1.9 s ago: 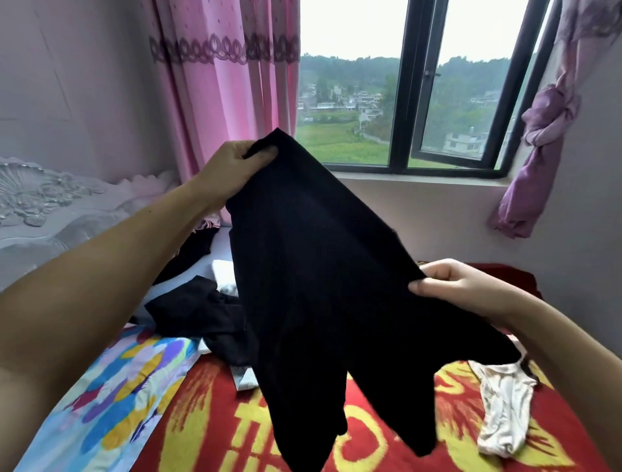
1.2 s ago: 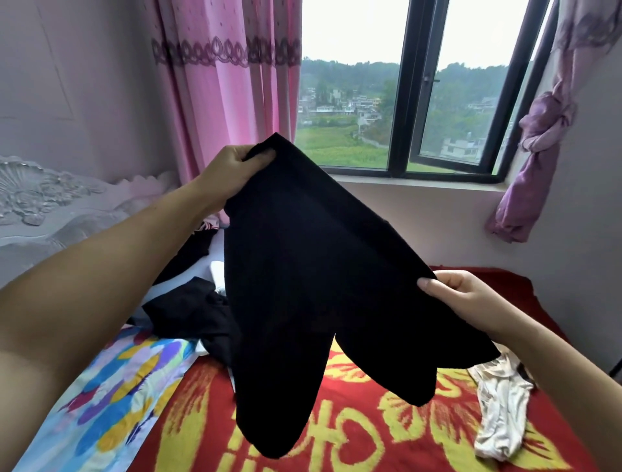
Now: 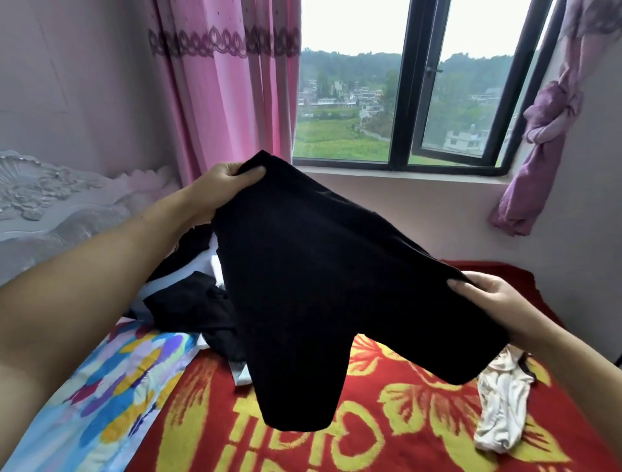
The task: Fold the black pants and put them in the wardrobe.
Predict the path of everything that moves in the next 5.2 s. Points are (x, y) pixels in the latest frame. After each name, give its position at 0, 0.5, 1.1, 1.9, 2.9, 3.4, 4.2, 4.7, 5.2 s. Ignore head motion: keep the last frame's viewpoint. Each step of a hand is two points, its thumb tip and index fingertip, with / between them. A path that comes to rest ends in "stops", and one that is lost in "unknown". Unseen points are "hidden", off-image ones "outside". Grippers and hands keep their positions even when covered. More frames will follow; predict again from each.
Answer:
black stretchy short leggings: (330, 282) (330, 305) (391, 347) (355, 462) (359, 467) (351, 457) (350, 416) (350, 417) (350, 459)
left hand: (267, 169)/(270, 181) (286, 211)/(292, 217) (332, 360)/(342, 361) outside outside outside (314, 453)/(319, 452) outside/(334, 466) outside
right hand: (445, 283)/(434, 286) (457, 283)/(455, 284) (493, 346)/(473, 333) outside outside outside (384, 461)/(380, 448) outside/(364, 464) outside

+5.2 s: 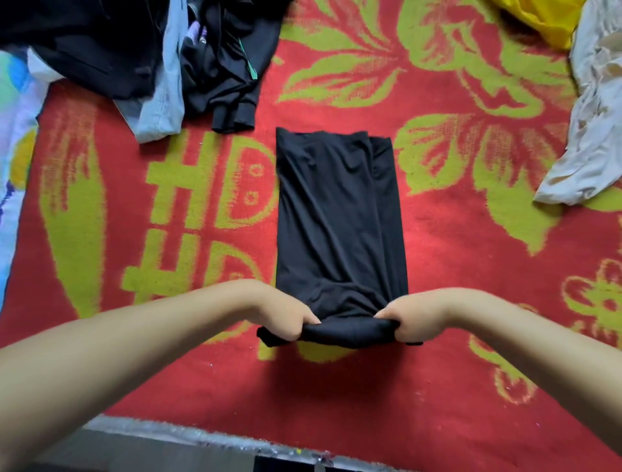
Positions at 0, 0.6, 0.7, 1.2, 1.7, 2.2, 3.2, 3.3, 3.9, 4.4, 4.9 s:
black stretchy short leggings: (340, 243) (338, 217) (339, 217) (336, 255) (336, 230) (334, 229) outside outside hidden hidden outside
left hand: (287, 324)/(309, 341) (338, 287)/(334, 245) (341, 298)/(332, 249) (295, 312)/(331, 291) (311, 208)/(300, 172) (296, 264)/(315, 215) outside outside unknown
right hand: (401, 331)/(383, 346) (355, 278)/(355, 240) (353, 297)/(357, 248) (390, 303)/(353, 287) (363, 207)/(369, 175) (363, 254)/(344, 214) outside outside unknown

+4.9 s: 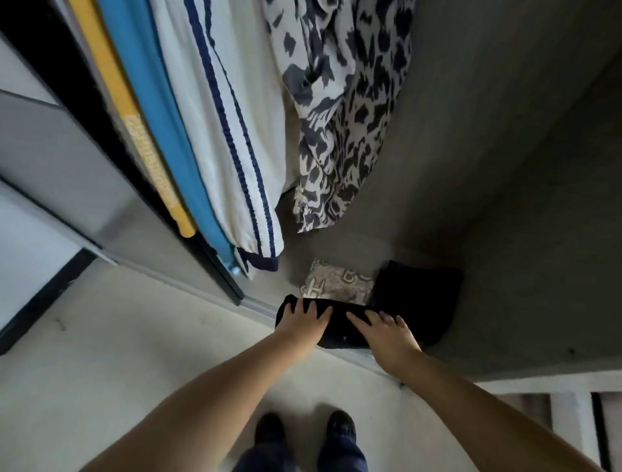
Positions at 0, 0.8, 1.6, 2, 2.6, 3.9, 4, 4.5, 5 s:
black stretchy short leggings: (339, 325) (341, 276) (335, 273) (335, 273) hidden hidden hidden hidden hidden
left hand: (301, 337)/(327, 300) (322, 281)/(338, 267) (349, 277)/(348, 277) (382, 251)/(373, 254) outside/(595, 465) unknown
right hand: (380, 344)/(351, 305) (351, 295)/(346, 272) (357, 287)/(365, 287) (400, 269)/(406, 283) outside unknown

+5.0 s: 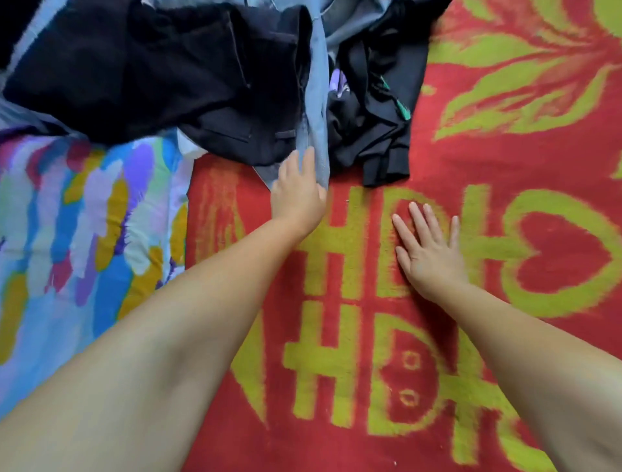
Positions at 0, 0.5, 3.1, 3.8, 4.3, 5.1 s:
black buttoned jeans: (165, 78) (198, 87) hidden (412, 380) outside (611, 464)
left hand: (312, 183)/(304, 146) (276, 146)/(278, 121) unknown

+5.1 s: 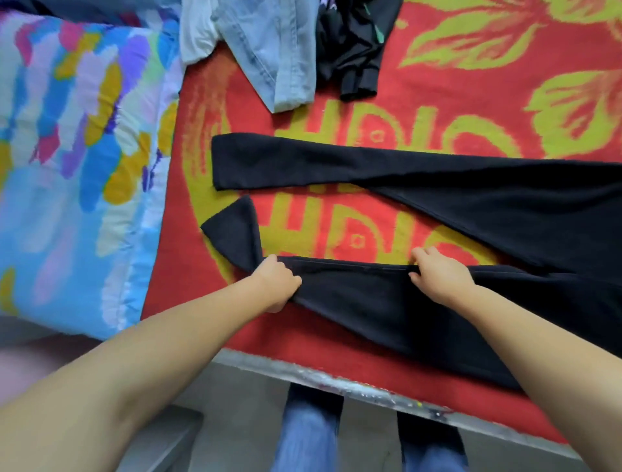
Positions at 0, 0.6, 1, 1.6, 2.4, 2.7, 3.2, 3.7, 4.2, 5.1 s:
black buttoned jeans: (476, 282) (439, 280) (428, 262) (448, 246) (419, 255) (427, 266) (457, 299) (433, 304) (477, 306) (460, 317)
left hand: (280, 291)/(293, 277) (243, 261)/(245, 257) (254, 202)/(252, 169) (272, 155)/(288, 134) (238, 165)/(252, 146) (223, 169)/(235, 163) (203, 290)/(221, 278) (525, 347)/(534, 305) (501, 305)/(509, 297) (421, 343)/(418, 319)
right hand: (410, 271)/(415, 258) (366, 261)/(366, 263) (400, 205)/(402, 194) (419, 205)/(404, 193) (422, 187)/(419, 156) (437, 202)/(436, 191) (408, 326)/(392, 316) outside outside outside

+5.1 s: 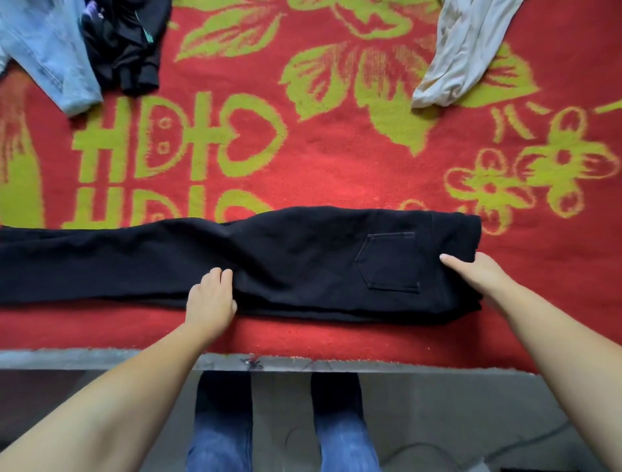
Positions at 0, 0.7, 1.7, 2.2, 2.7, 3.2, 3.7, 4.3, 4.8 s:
black buttoned jeans: (248, 268) (297, 264) (184, 260) (177, 256) (167, 256) (274, 251) (292, 257) (309, 254) (375, 257)
left hand: (227, 300)/(225, 280) (196, 287)/(198, 267) (45, 250)/(41, 252) (39, 250)/(34, 260) (55, 249)/(59, 241) (171, 271)/(163, 238) (167, 266)/(142, 230) (217, 269)/(225, 235) (275, 275)/(266, 239)
right hand: (439, 256)/(448, 258) (356, 255)/(357, 220) (172, 237)/(180, 222) (138, 283)/(138, 240) (64, 241)/(90, 239) (214, 238)/(219, 235) (212, 283)/(226, 246) (230, 232)/(225, 239) (323, 262)/(339, 228)

